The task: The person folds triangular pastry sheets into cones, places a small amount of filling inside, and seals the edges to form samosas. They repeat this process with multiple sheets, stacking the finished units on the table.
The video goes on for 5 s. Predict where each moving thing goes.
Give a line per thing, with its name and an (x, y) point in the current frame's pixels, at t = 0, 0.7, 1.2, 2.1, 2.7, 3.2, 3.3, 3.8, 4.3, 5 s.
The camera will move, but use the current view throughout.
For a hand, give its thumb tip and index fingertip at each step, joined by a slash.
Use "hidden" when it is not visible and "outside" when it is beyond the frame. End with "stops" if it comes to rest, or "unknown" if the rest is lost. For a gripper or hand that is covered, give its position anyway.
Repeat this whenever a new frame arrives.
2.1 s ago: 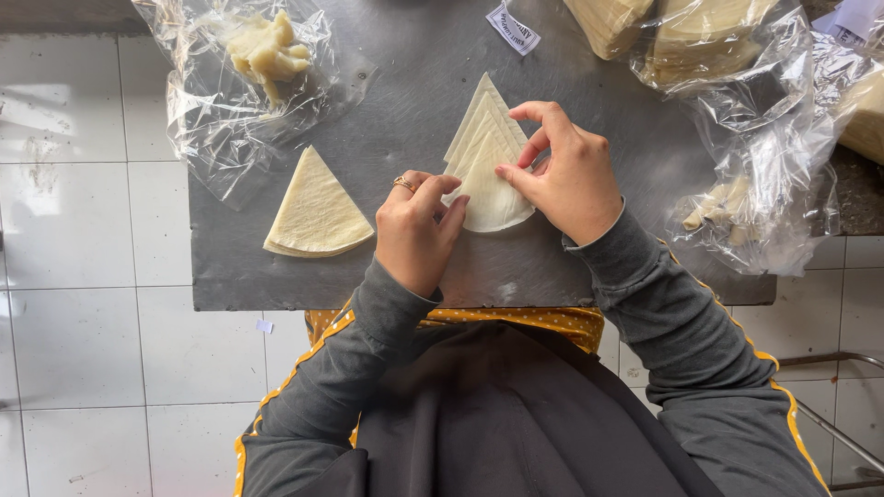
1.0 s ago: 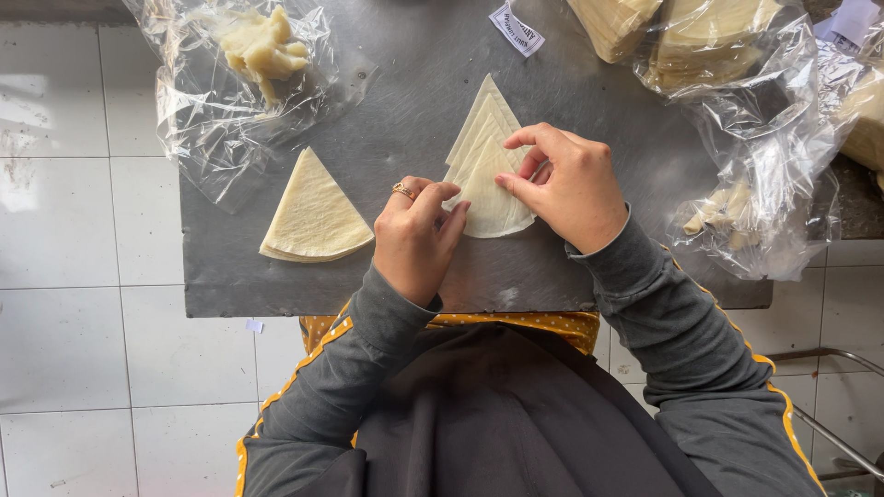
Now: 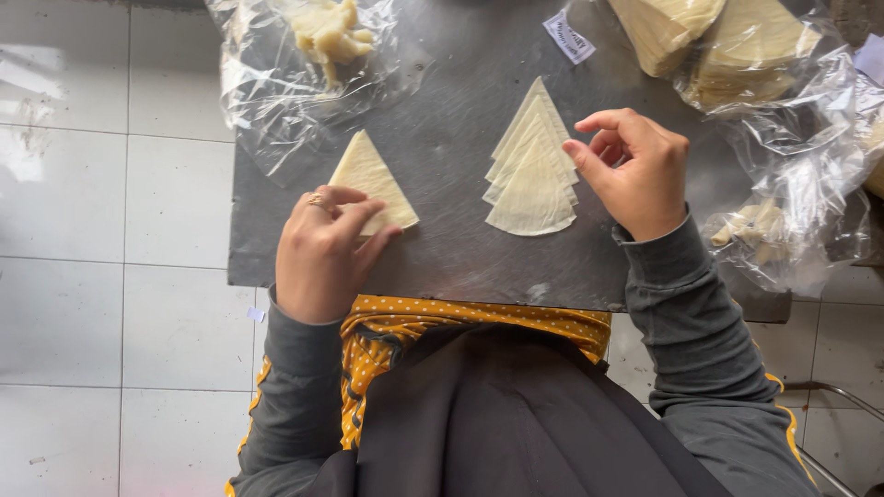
triangular pastry sheet: hidden (309, 217) (469, 266) (533, 256) (545, 310) (576, 200) (568, 201) (565, 196) (562, 205) (559, 207)
triangular pastry sheet: (369, 182) (335, 196) (473, 236) (408, 226) (357, 193) stops
left hand: (392, 225)/(380, 209) (339, 184)/(333, 182) (435, 267)/(432, 249) (382, 230)/(368, 235) (523, 279)/(518, 249) (518, 208)/(525, 206) (509, 219)/(518, 217) (497, 235)/(514, 225) (495, 244)/(514, 233) (495, 250)/(513, 238)
right hand: (568, 142)/(585, 127) (478, 232)/(482, 175) (486, 234)/(519, 169) (570, 236)/(582, 196) (560, 292)/(560, 213) (587, 202)/(590, 161) (582, 214)/(579, 174) (582, 225)/(582, 187) (579, 231)/(578, 196) (578, 236)/(576, 201)

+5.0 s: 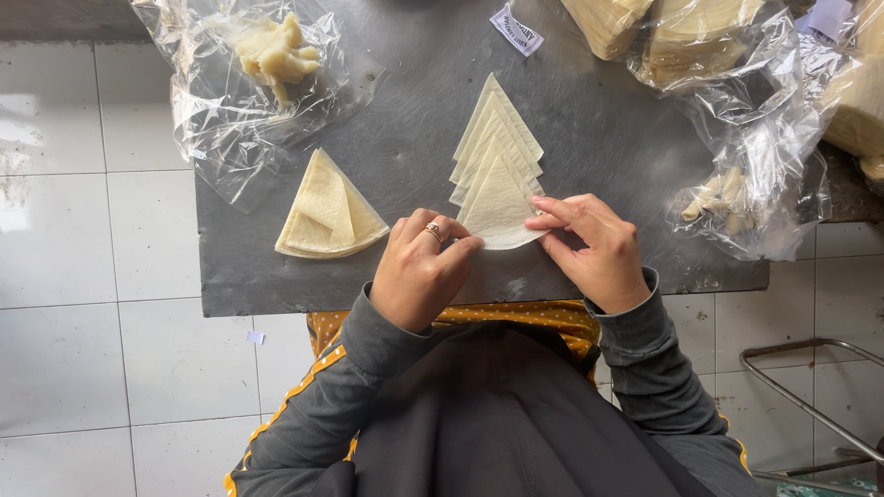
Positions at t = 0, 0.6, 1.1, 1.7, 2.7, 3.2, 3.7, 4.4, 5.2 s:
triangular pastry sheet: (500, 213) (494, 220) (478, 235) (478, 235) (478, 235) hidden hidden hidden hidden
triangular pastry sheet: (325, 210) (325, 210) (331, 198) (455, 260) (538, 293) (501, 239) stops
left hand: (461, 255)/(476, 242) (470, 267)/(473, 249) (360, 216)/(332, 200) (416, 282)/(385, 268) (514, 328)/(506, 299) (476, 261)/(466, 240) (475, 263)/(472, 256) (476, 264)/(473, 254) (474, 262)/(464, 236)
right hand: (544, 230)/(534, 197) (548, 259)/(539, 219) (571, 248)/(579, 204) (477, 297)/(486, 211) (543, 311)/(562, 216) (500, 208)/(525, 131) (511, 205)/(540, 125) (505, 203)/(540, 117) (517, 198)/(557, 115)

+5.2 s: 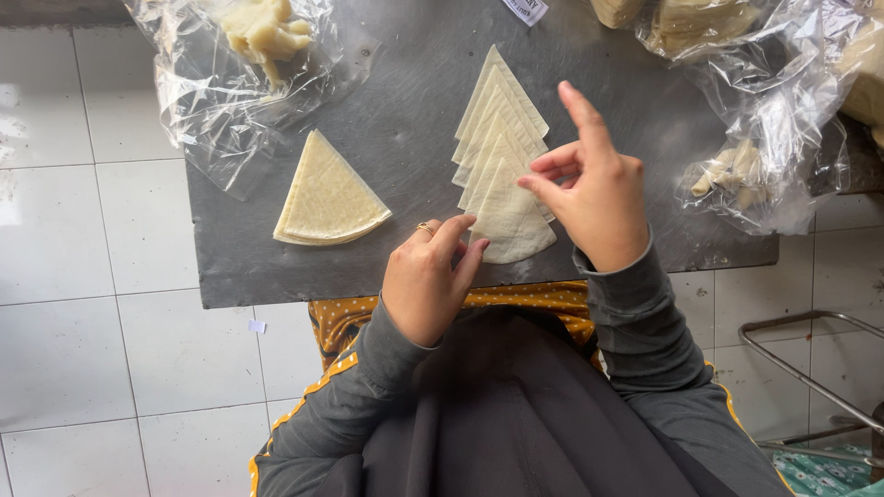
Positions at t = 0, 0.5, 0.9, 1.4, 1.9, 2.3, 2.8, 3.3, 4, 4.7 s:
triangular pastry sheet: (327, 197) (327, 197) (327, 197) (321, 193) (392, 250) (503, 265) (530, 284) (506, 246) (507, 244) (513, 239)
left hand: (483, 243)/(472, 218) (463, 259)/(478, 240) (455, 257)/(459, 239) (359, 233)/(352, 227) (343, 248)/(329, 241) (454, 287)/(471, 268) (489, 301)/(494, 289) (480, 277)/(482, 269) (481, 274)/(480, 270) (416, 262)/(405, 250)
right hand: (525, 176)/(566, 87) (536, 237)/(529, 199) (548, 235)/(544, 205) (561, 231)/(564, 212) (498, 290)/(505, 201) (522, 263)/(578, 184) (527, 241)/(571, 167) (507, 212)/(543, 144) (509, 211)/(544, 145) (538, 155)/(523, 111)

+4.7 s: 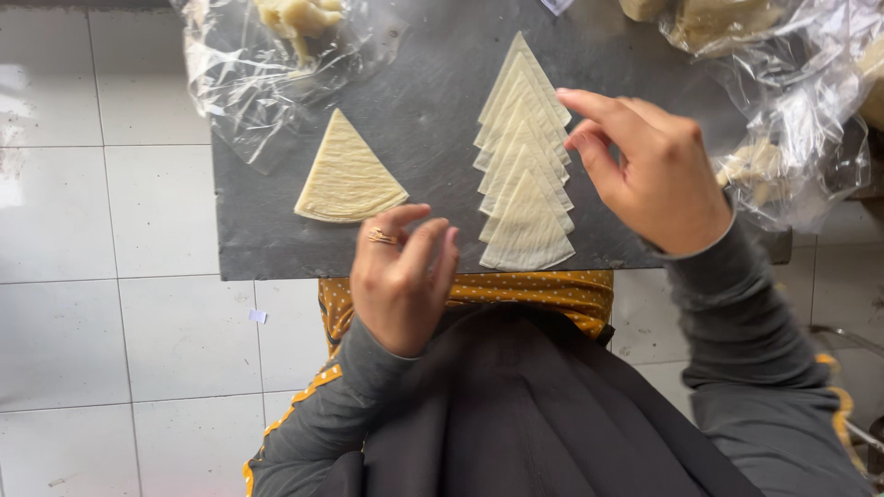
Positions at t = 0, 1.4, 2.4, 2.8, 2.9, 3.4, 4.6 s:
small dab of pale paste: hidden (318, 47) (335, 74) (416, 48) (467, 85) (529, 168) (521, 167)
left hand: (448, 232)/(439, 219) (315, 111)/(263, 34) (330, 117)/(259, 39) (322, 115)/(248, 37) (307, 99)/(233, 27) (551, 291)/(537, 221) (546, 282)/(537, 217)
right hand: (571, 136)/(560, 92) (354, 44)/(321, 41) (381, 63)/(339, 72) (452, 53)/(421, 45) (511, 82)/(476, 77) (578, 177)/(534, 167) (581, 181)/(523, 169)

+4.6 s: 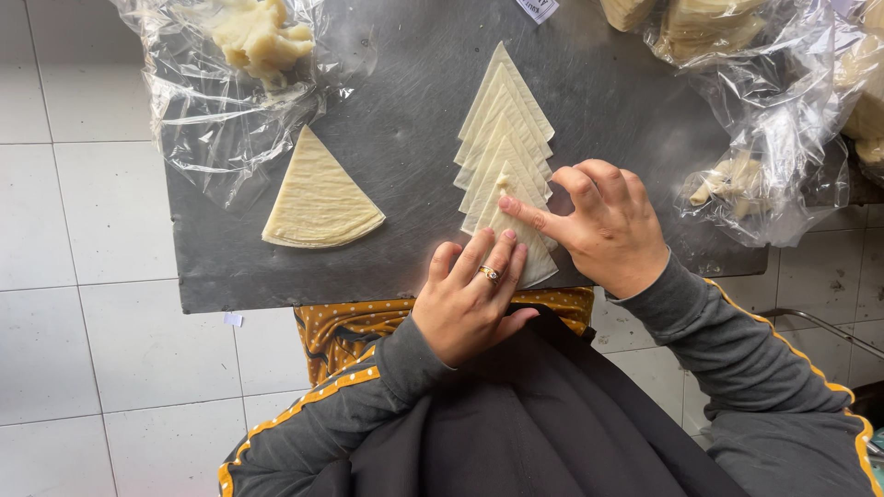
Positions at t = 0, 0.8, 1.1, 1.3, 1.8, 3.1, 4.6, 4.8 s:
small dab of pale paste: (503, 191) (509, 162) (499, 149) (497, 127) (499, 175) (495, 107) (491, 73) (492, 72)
left hand: (531, 308)/(520, 245) (529, 308)/(519, 244) (527, 308)/(518, 244) (527, 309)/(518, 244) (528, 307)/(518, 244) (526, 310)/(517, 245) (475, 221)/(484, 179) (459, 204)/(472, 160)
right hand: (565, 204)/(504, 195) (577, 180)/(509, 157) (566, 169)/(503, 141) (566, 148)/(504, 121) (567, 192)/(505, 168) (577, 117)/(501, 103) (569, 88)/(502, 76) (569, 85)/(505, 74)

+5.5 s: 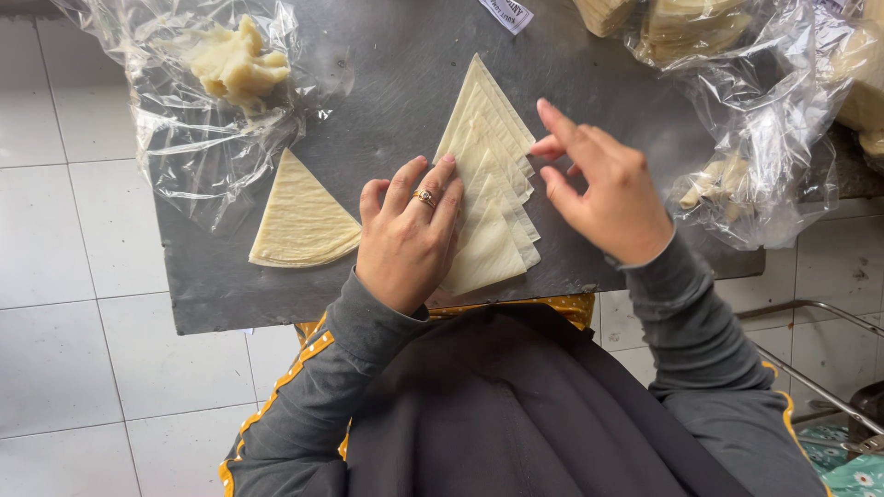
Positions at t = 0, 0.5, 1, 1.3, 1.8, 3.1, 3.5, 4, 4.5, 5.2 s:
left hand: (453, 207)/(455, 179) (456, 212)/(457, 183) (455, 213)/(457, 186) (452, 214)/(457, 187) (457, 222)/(467, 191) (452, 220)/(467, 191) (452, 219)/(465, 191) (450, 221)/(465, 192) (459, 221)/(466, 193) (462, 245)/(458, 223)
right hand: (551, 167)/(544, 97) (550, 188)/(543, 126) (552, 189)/(544, 129) (552, 189)/(539, 131) (546, 166)/(479, 149) (545, 121)/(479, 95) (541, 73)/(479, 51) (544, 106)/(478, 86) (577, 76)/(538, 33) (545, 173)/(538, 140)

